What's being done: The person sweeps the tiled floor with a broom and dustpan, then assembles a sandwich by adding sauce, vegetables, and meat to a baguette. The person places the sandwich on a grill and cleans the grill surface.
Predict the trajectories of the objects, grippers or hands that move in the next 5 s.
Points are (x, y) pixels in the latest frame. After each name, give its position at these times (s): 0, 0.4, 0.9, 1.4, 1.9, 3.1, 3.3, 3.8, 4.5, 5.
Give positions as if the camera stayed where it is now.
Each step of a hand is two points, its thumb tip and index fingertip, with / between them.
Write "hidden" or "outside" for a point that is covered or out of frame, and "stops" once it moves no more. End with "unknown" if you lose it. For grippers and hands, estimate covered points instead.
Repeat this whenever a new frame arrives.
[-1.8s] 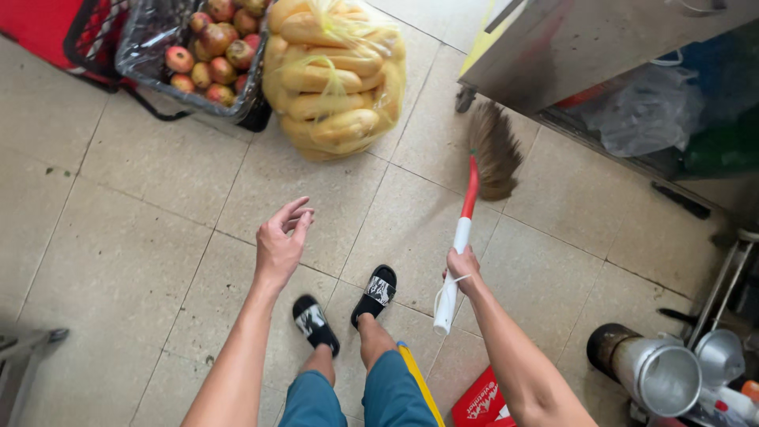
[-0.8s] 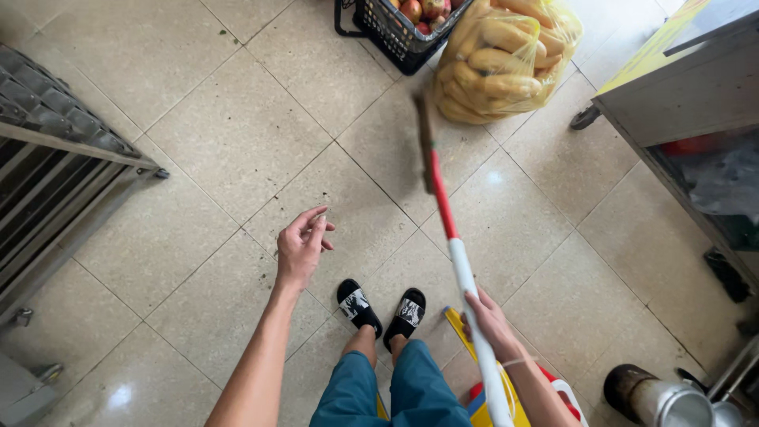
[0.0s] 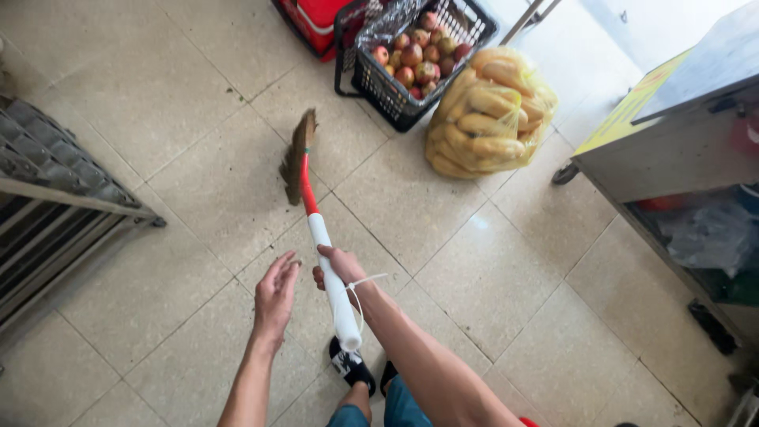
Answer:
straw broom with red and white handle: (313, 212) (314, 131) (268, 4) outside (280, 8) (292, 26) (288, 25) (294, 29) (329, 18) (385, 7)
black mesh crate lid: (359, 14) (359, 14) (359, 14) (359, 14) outside outside outside outside outside outside
yellow plastic bag of baguettes: (490, 115) (490, 115) (490, 115) (490, 115) (490, 115) (490, 115) (490, 115) (490, 115) (490, 115) (478, 82)
left hand: (297, 264)/(296, 251) (336, 147)/(341, 162) (294, 30)/(290, 36) (292, 20)/(286, 21) (294, 26)/(286, 28) (303, 44)/(291, 46) (299, 44)/(288, 45) (304, 55)/(292, 48) (342, 47)/(335, 42) (400, 33)/(391, 30)
right hand: (322, 250)/(317, 255) (337, 174)/(330, 168) (367, 18)/(360, 33) outside/(355, 11) outside outside outside (418, 5)/(413, 10) (486, 69)/(502, 67) (494, 76)/(502, 67)

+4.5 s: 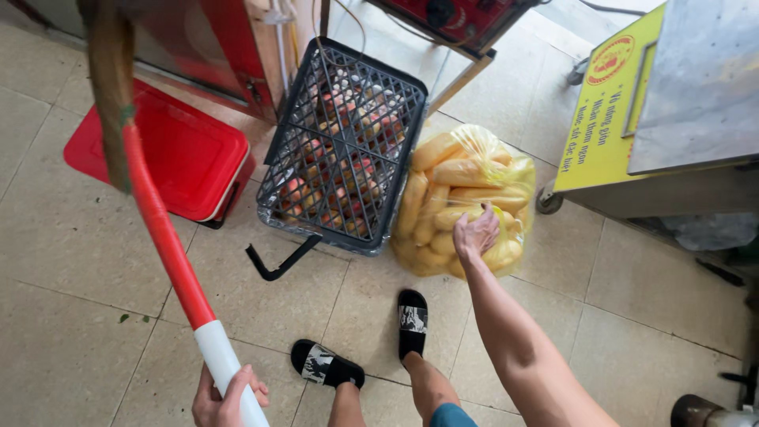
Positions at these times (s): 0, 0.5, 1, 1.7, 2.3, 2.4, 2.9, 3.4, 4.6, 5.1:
straw broom with red and white handle: (202, 318) (291, 272) (272, 315) (224, 361) (163, 388) (145, 383) (77, 311) (89, 243) (49, 235) (67, 163)
yellow plastic bag of baguettes: (465, 202) (453, 214) (477, 246) (386, 204) (333, 145) (330, 146) (336, 100) stops
red cooler box with hinged lid and black handle: (166, 152) (166, 152) (166, 152) (166, 152) (166, 152) (166, 152) (166, 152) (180, 114) (155, 127) (132, 174)
left hand: (246, 370)/(231, 348) (335, 311)/(318, 299) (322, 352)/(308, 344) (285, 399)/(268, 378) (231, 417)/(227, 405) (209, 409)/(207, 400) (126, 336)/(119, 319) (122, 258)/(109, 261) (83, 252)/(78, 253) (69, 196)/(74, 200)
right hand: (461, 216)/(483, 204) (475, 218)/(479, 197) (516, 228)/(514, 218) (467, 165)/(468, 153) (345, 118)/(353, 90) (337, 117)/(349, 84) (210, 181)/(211, 176) (177, 151)/(184, 167) (179, 121)/(172, 130) (145, 199)/(153, 173)

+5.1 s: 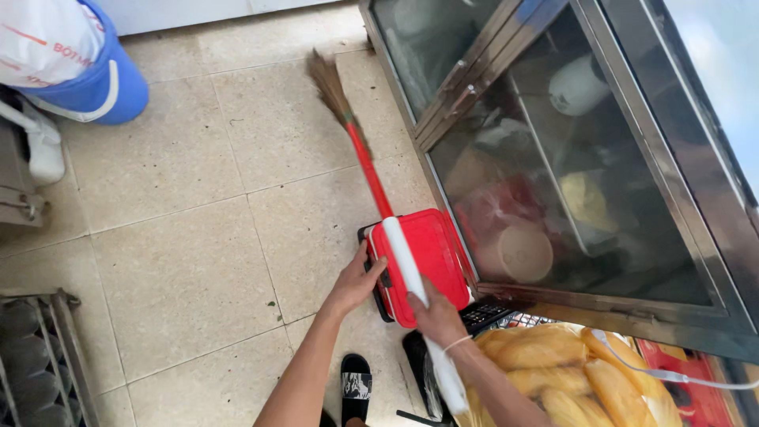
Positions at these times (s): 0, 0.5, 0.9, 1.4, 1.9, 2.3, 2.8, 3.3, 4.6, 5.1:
straw broom with red and white handle: (388, 217) (344, 249) (342, 251) (373, 145) (392, 102) (330, 117) (276, 196) (199, 215) (193, 312) (273, 315)
left hand: (381, 254)/(365, 239) (223, 321)/(223, 300) (167, 300)/(173, 280) (228, 232)/(230, 217) (248, 186)/(246, 178) (231, 206)/(229, 196) (109, 317)/(85, 308) (48, 411)/(22, 402) outside outside
right hand: (410, 296)/(422, 274) (355, 301)/(371, 284) (392, 312)/(395, 295) (386, 185)/(395, 192) (421, 153)/(428, 144) (358, 157)/(367, 155) (356, 209)/(354, 193) (252, 242)/(256, 227) (262, 306)/(240, 285) (338, 347)/(336, 317)

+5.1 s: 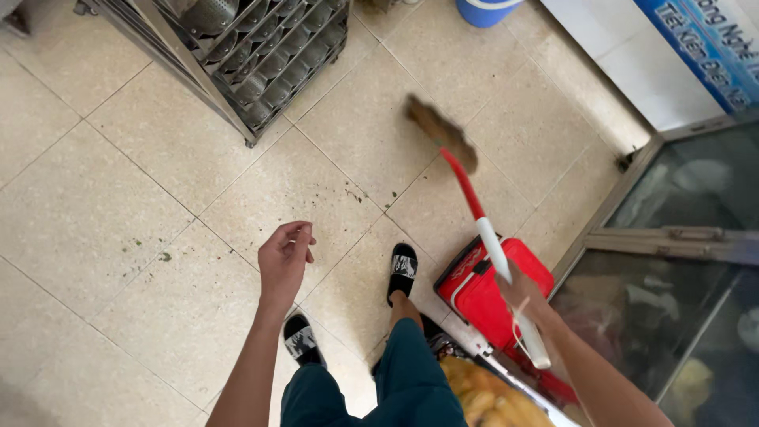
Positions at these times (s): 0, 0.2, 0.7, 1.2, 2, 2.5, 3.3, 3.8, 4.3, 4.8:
straw broom with red and white handle: (480, 217) (462, 247) (314, 307) (357, 294) (273, 341) (154, 296) (225, 227) (159, 186) (215, 203) (405, 264)
left hand: (308, 231)/(310, 227) (285, 274)/(291, 268) (264, 283)/(277, 277) (140, 344)/(164, 333) outside/(16, 343) outside (53, 317)/(70, 308) outside (91, 317)/(91, 291) (299, 250)/(305, 222)
right hand: (495, 274)/(503, 261) (448, 283)/(451, 289) (341, 379)/(350, 357) (339, 338)/(347, 338) (265, 400)/(277, 393) (143, 334)/(152, 340) (252, 277)/(273, 248) (208, 208)/(209, 192) (281, 243)/(286, 211) (453, 314)/(450, 313)

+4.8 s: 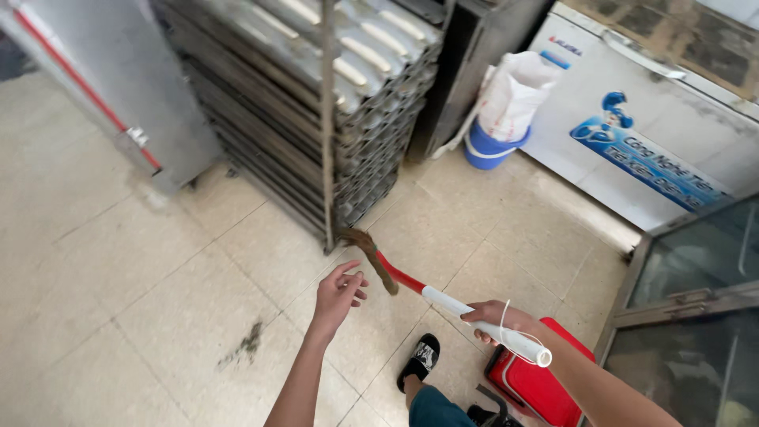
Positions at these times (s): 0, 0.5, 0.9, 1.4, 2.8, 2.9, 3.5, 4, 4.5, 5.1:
straw broom with red and white handle: (423, 289) (502, 212) (542, 115) (535, 83) (516, 79) (519, 83) (449, 154) (357, 280) (213, 281) (223, 362)
grey long-handled dustpan: (451, 142) (451, 142) (451, 142) hidden (438, 103) (443, 109) (402, 213) (391, 383) (298, 426) outside
left hand: (359, 275)/(359, 262) (479, 193)/(476, 184) (487, 113)/(480, 108) (457, 91)/(443, 75) (465, 127)/(466, 126) (467, 134)/(466, 132) (436, 233)/(434, 227) (435, 374)/(424, 368) (351, 424)/(338, 421) outside
right hand: (461, 316)/(460, 323) (534, 225)/(523, 223) (567, 112)/(555, 118) (559, 76)/(553, 83) (535, 67)/(534, 74) (536, 70)/(533, 78) (465, 135)/(464, 143) (377, 236)/(353, 245) (254, 269)/(258, 263) (253, 358)/(262, 351)

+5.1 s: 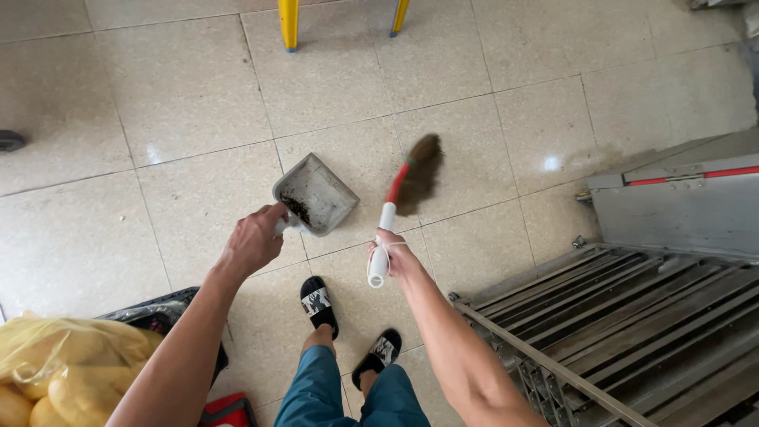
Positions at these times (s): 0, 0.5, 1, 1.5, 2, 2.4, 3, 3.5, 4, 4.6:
straw broom with red and white handle: (390, 203) (470, 127) (438, 142) (434, 162) (373, 193) (381, 172) (394, 189) (314, 218) (231, 187) (262, 125)
grey long-handled dustpan: (313, 197) (348, 135) (369, 123) (355, 131) (306, 161) (277, 175) (279, 211) (290, 283) (268, 290) (242, 235)
left hand: (278, 233)/(282, 216) (301, 163)/(291, 160) (329, 156)/(322, 153) (309, 154)/(302, 151) (268, 175)/(262, 170) (229, 205)/(223, 201) (236, 266)/(227, 264) (281, 356)/(272, 360) (273, 366)/(269, 371) (281, 300)/(278, 308)
right hand: (378, 226)/(378, 236) (482, 180)/(482, 179) (455, 191)/(461, 172) (482, 219)/(480, 198) (423, 234)/(420, 216) (403, 227)/(407, 206) (441, 238)/(440, 216) (328, 247)/(333, 253) (280, 183)/(289, 184) (298, 155)/(295, 144)

